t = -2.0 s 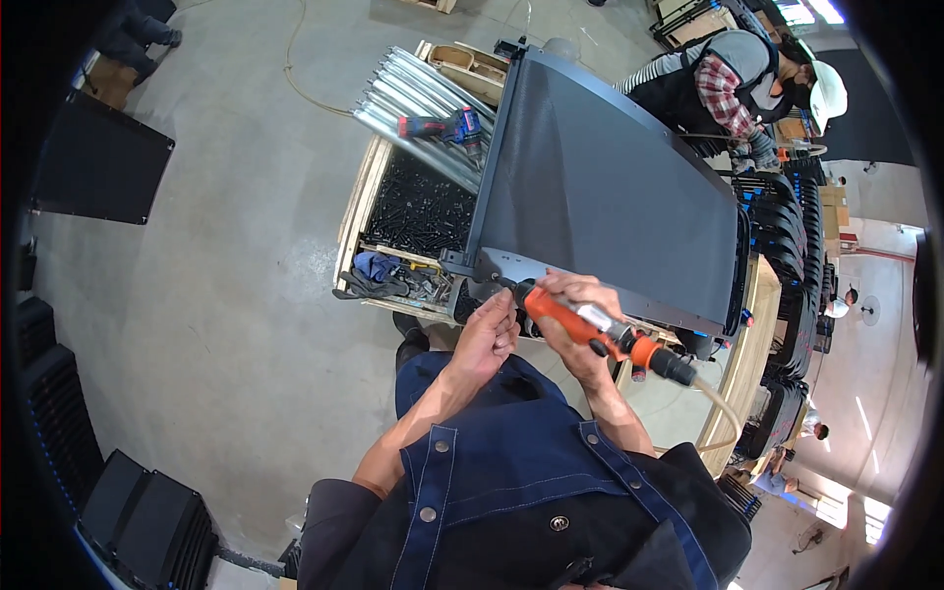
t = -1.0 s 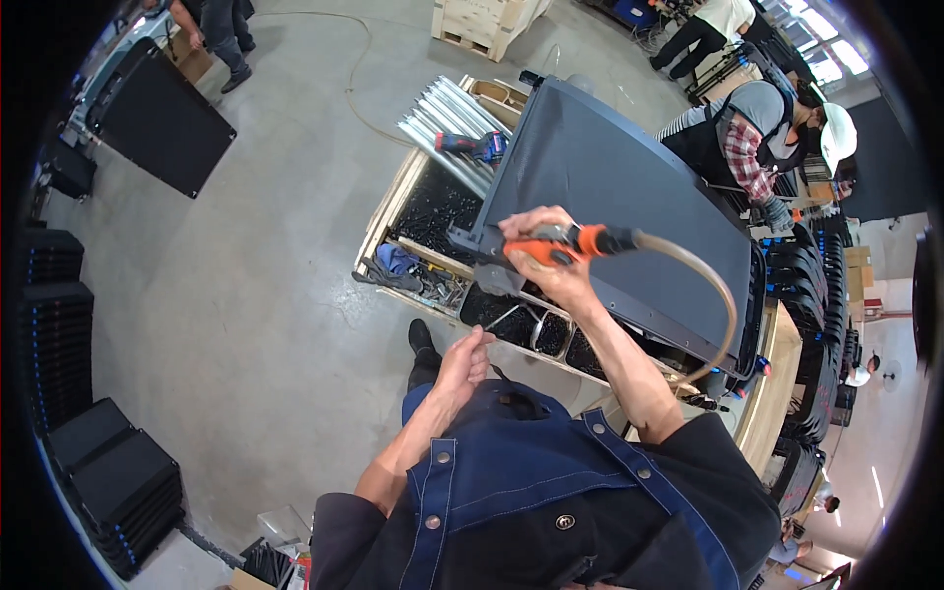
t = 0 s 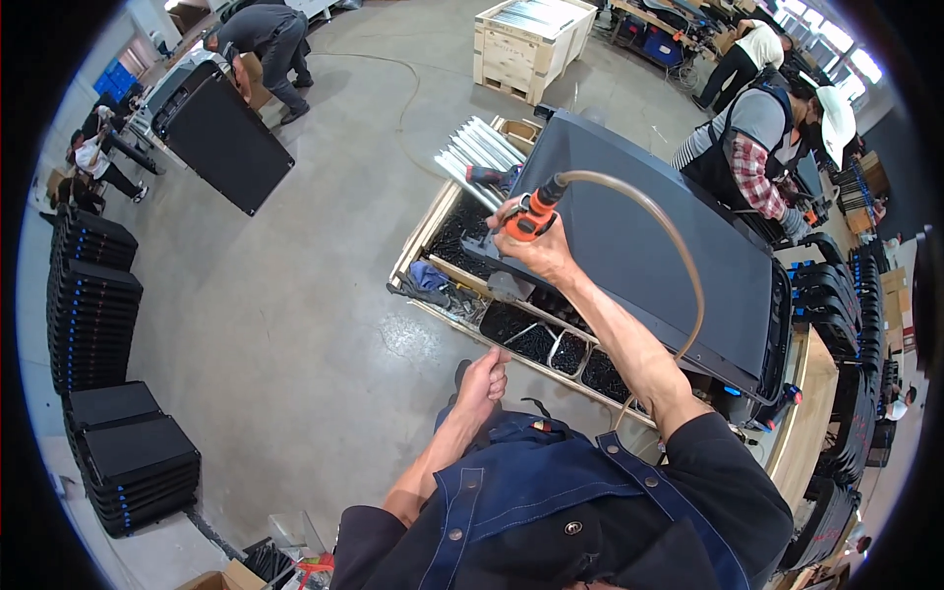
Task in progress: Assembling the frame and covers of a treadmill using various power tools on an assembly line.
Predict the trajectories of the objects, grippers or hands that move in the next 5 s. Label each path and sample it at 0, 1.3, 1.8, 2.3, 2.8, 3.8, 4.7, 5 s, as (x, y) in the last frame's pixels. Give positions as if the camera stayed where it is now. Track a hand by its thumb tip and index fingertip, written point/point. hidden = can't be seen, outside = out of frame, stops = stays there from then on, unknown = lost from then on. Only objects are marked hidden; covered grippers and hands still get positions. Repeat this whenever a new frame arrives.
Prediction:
orange pneumatic screwdriver: (531, 215) (552, 209) (484, 203) (516, 186) (504, 188) (651, 308) (718, 489) (719, 442)
left hand: (494, 346)/(505, 358) (589, 361)/(587, 368) (512, 215)/(482, 184) (526, 215)/(513, 168) (546, 202)/(520, 176) (498, 287)/(493, 279) (662, 454)/(652, 457) (635, 435)/(625, 438)
right hand: (498, 241)/(495, 215) (509, 223)/(519, 200) (484, 209)/(486, 192) (500, 208)/(505, 190) (486, 218)/(487, 192) (628, 301)/(644, 286) (727, 485)/(720, 486) (716, 436)/(725, 434)

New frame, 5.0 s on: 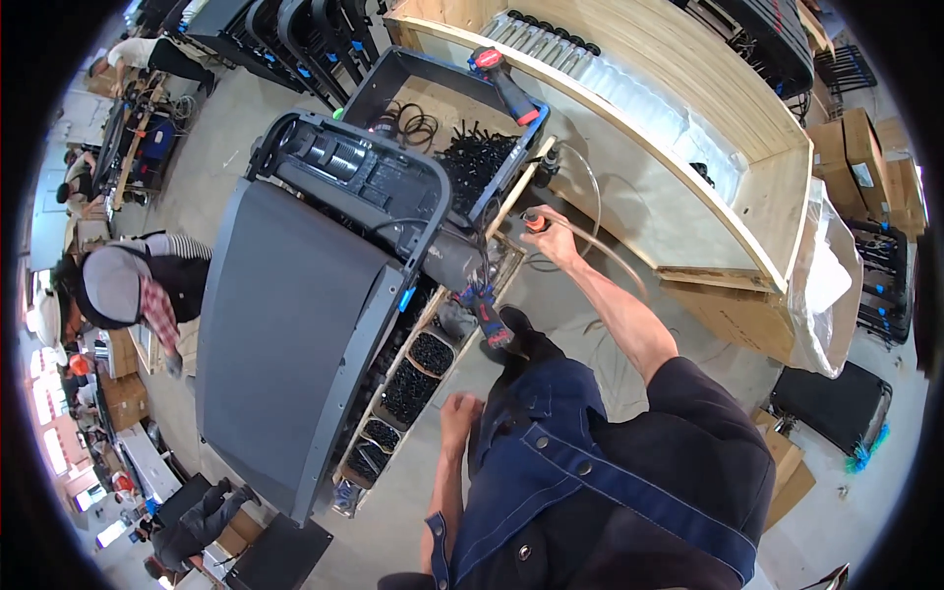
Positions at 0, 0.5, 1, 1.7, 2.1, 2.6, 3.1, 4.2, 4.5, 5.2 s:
orange pneumatic screwdriver: (537, 223) (510, 227) (560, 141) hidden hidden hidden hidden hidden hidden hidden
steel roller with black pulley: hidden hidden hidden (572, 81) (604, 50) (342, 110) (437, 227) (464, 233) (400, 266) (221, 206)
black rubber drive belt ring: hidden hidden hidden hidden hidden (367, 25) (392, 105) (350, 186) (258, 139) (226, 121)
left hand: (470, 394)/(474, 398) (498, 355)/(502, 363) (568, 55)/(558, 60) (571, 86)/(570, 88) (583, 68)/(574, 69) (320, 101)/(347, 93) (437, 216)/(454, 222) (462, 213)/(430, 208) (394, 168)/(367, 176) (238, 205)/(229, 212)
right hand: (522, 236)/(525, 215) (506, 270)/(505, 254) (615, 66)/(603, 69) (557, 95)/(558, 101) (618, 92)/(626, 93) (470, 152)/(470, 166) (435, 149)/(432, 145) (484, 203)/(483, 179) (415, 198)/(355, 168) (229, 132)/(258, 134)

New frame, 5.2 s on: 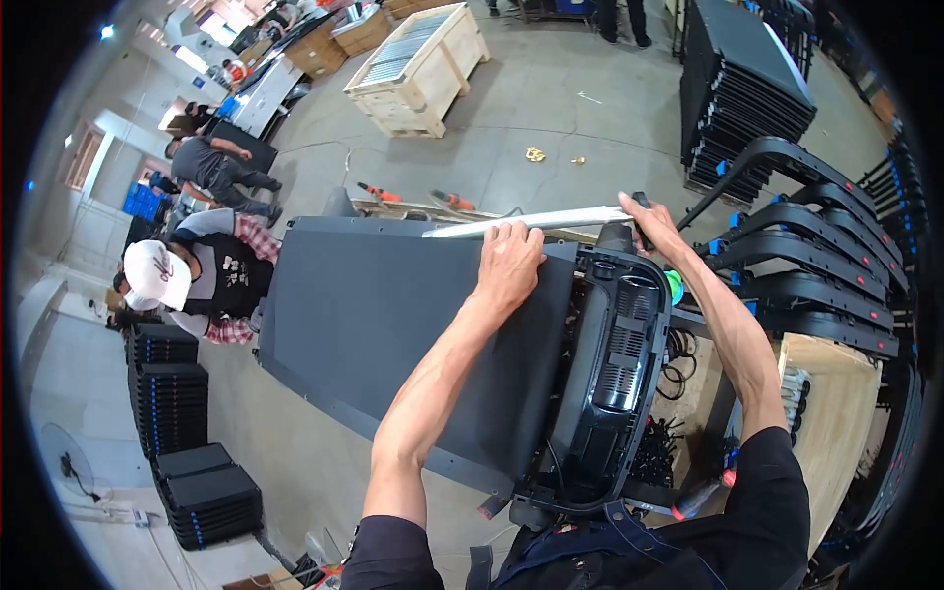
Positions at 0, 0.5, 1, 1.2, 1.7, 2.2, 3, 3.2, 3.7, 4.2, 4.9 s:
steel roller with black pulley: (534, 221) (506, 361) (539, 363) (579, 372) (586, 374) (589, 380) (589, 394) (582, 394) (577, 383) stops
blue and red cordless drill: (714, 481) (714, 481) (714, 481) (714, 481) (714, 481) (714, 481) (714, 481) (714, 481) (714, 481) (714, 481) (689, 546)
long black bolt: hidden hidden hidden hidden hidden hidden (620, 497) (579, 494) (557, 487) (560, 483) hidden
left hand: (541, 256)/(530, 246) (472, 485)/(470, 481) (508, 497)/(505, 495) (529, 508)/(525, 505) (548, 493)/(539, 494) (539, 488)/(530, 485) (529, 483)/(550, 476) (542, 473)/(560, 476) (524, 475)/(542, 473) (539, 475)/(542, 471) (534, 481)/(535, 475)
right hand: (625, 193)/(630, 221) (501, 226)/(526, 227) (555, 239)/(576, 249) (607, 248)/(631, 264) (618, 236)/(627, 249) (655, 402)/(654, 399) (653, 486)/(650, 478) (586, 502)/(590, 498) (566, 497)/(571, 494) (565, 507)/(569, 491) (667, 542)/(684, 529)

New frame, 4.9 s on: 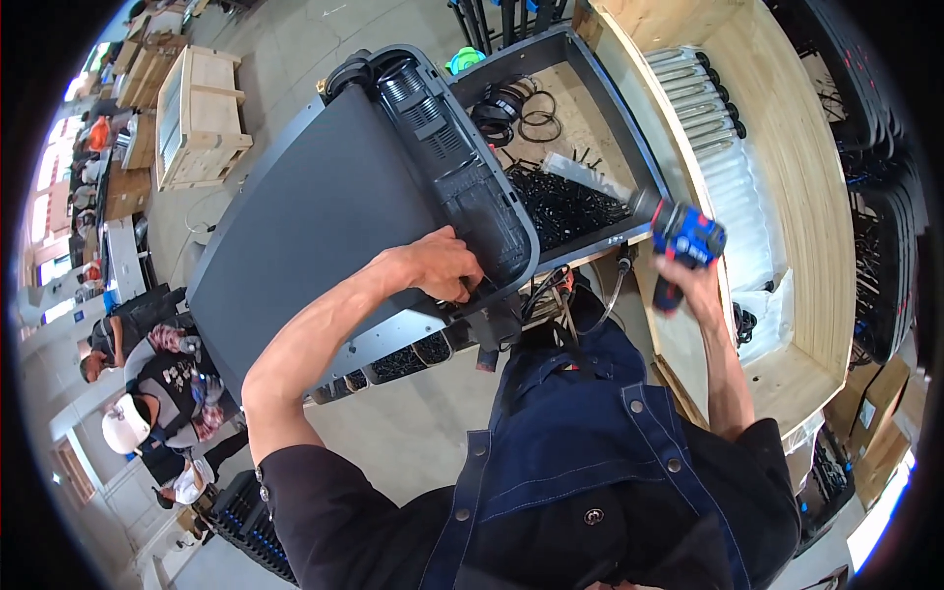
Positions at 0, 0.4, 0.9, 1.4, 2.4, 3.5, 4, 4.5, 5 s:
blue and red cordless drill: (681, 243) (636, 283) (632, 255) (618, 243) (670, 173) (604, 235) stops
treadmill deck assembly: (339, 229) (339, 229) (339, 229) (339, 229) (339, 229) (277, 298) (282, 288) (285, 297) (244, 349)
left hand: (462, 300)/(462, 295) (460, 300)/(461, 295) (459, 302)/(460, 293) (474, 301)/(484, 270) (372, 295)/(348, 280) (304, 373)/(288, 362) (308, 375)/(291, 361) (308, 370)/(293, 364) (201, 446)/(172, 451)
right hand: (659, 260)/(668, 235) (620, 315)/(618, 288) (623, 293)/(620, 271) (619, 283)/(604, 265) (656, 180)/(674, 162) (380, 324)/(383, 327) (382, 317)/(386, 312) (386, 316)/(386, 310) (274, 486)/(261, 416)

